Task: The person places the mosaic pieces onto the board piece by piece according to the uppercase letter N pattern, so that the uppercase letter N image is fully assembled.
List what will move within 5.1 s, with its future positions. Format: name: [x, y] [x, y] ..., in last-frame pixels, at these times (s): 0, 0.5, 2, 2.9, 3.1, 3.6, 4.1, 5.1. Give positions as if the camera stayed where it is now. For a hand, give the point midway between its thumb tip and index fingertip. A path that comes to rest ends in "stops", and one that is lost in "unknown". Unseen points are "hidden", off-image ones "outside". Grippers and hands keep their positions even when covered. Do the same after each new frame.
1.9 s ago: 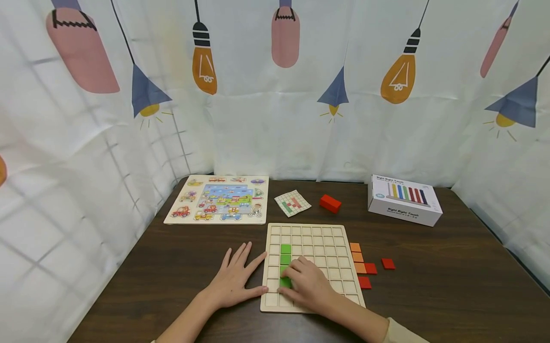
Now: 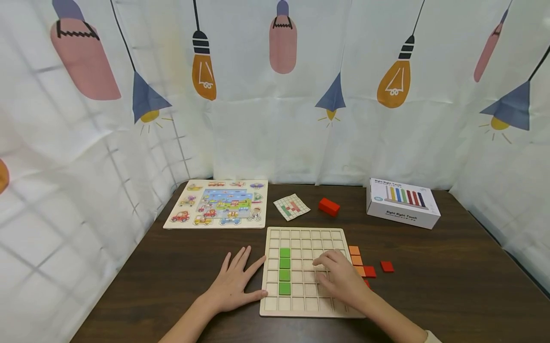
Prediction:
red square tile: [370, 272] hidden [370, 271] [368, 264] [365, 262] [349, 259] [330, 259] [298, 264]
right hand: [308, 273] [330, 267] [359, 275] [358, 269] [354, 266] [338, 264] [320, 264] [285, 270]

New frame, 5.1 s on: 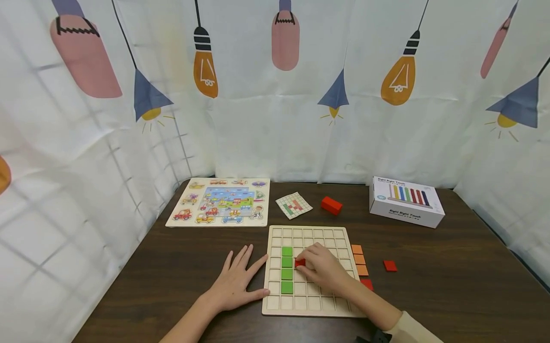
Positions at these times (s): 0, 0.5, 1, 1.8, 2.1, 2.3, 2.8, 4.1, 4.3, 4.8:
right hand: [288, 269] [286, 269] [286, 269] [288, 269] [293, 269] [302, 267] [324, 267] [357, 285] stops

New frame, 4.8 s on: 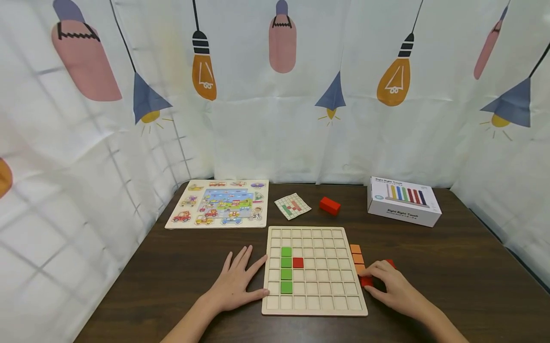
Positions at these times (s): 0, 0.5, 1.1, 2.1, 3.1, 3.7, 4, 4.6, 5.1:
red square tile: [366, 281] [368, 274] [345, 270] [316, 274] [310, 274] stops
right hand: [356, 286] [357, 280] [334, 276] [306, 281] [300, 280] [300, 280] [300, 280] [303, 281] [320, 276]

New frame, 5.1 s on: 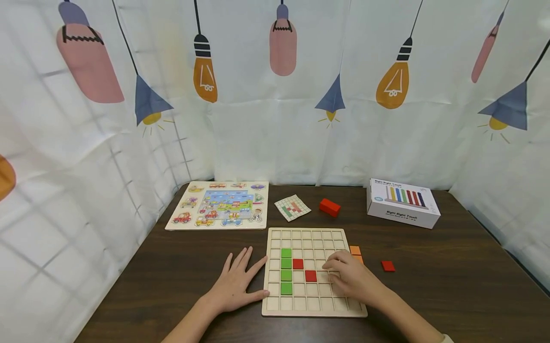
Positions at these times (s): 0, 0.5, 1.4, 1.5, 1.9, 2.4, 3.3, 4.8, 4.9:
red square tile: [388, 266] [388, 266] [388, 266] [388, 266] [386, 266] [385, 265] [367, 267] [326, 288] [325, 288]
right hand: [320, 277] [343, 273] [378, 267] [379, 268] [380, 270] [379, 271] [361, 273] [319, 294] [318, 295]

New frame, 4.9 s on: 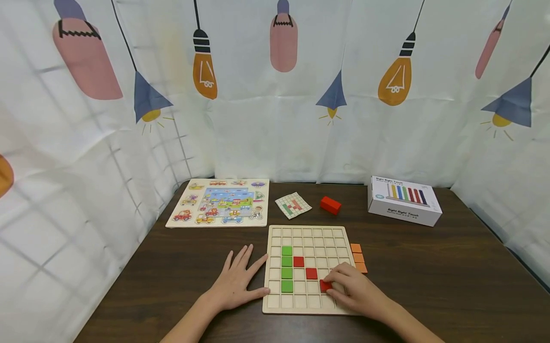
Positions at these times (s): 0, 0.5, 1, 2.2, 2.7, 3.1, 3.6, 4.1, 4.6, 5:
right hand: [319, 293] [318, 295] [318, 295] [319, 292] [323, 285] [333, 270] [345, 255] [349, 253] stops

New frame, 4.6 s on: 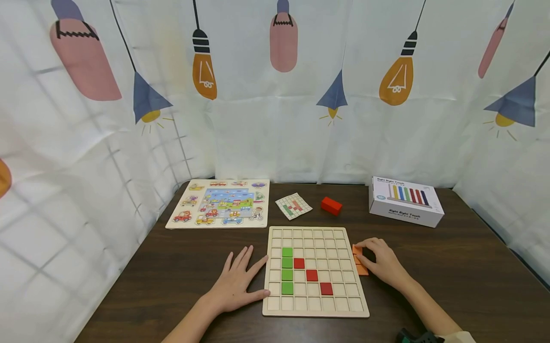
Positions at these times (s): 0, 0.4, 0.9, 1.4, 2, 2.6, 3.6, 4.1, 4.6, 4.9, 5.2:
orange square tile: [357, 250] [357, 249] [356, 249] [357, 248] [354, 245] [340, 253] [323, 274] stops
right hand: [350, 255] [350, 255] [350, 253] [349, 250] [347, 250] [331, 261] [316, 284] [316, 284] [316, 284] [317, 284] [321, 281]

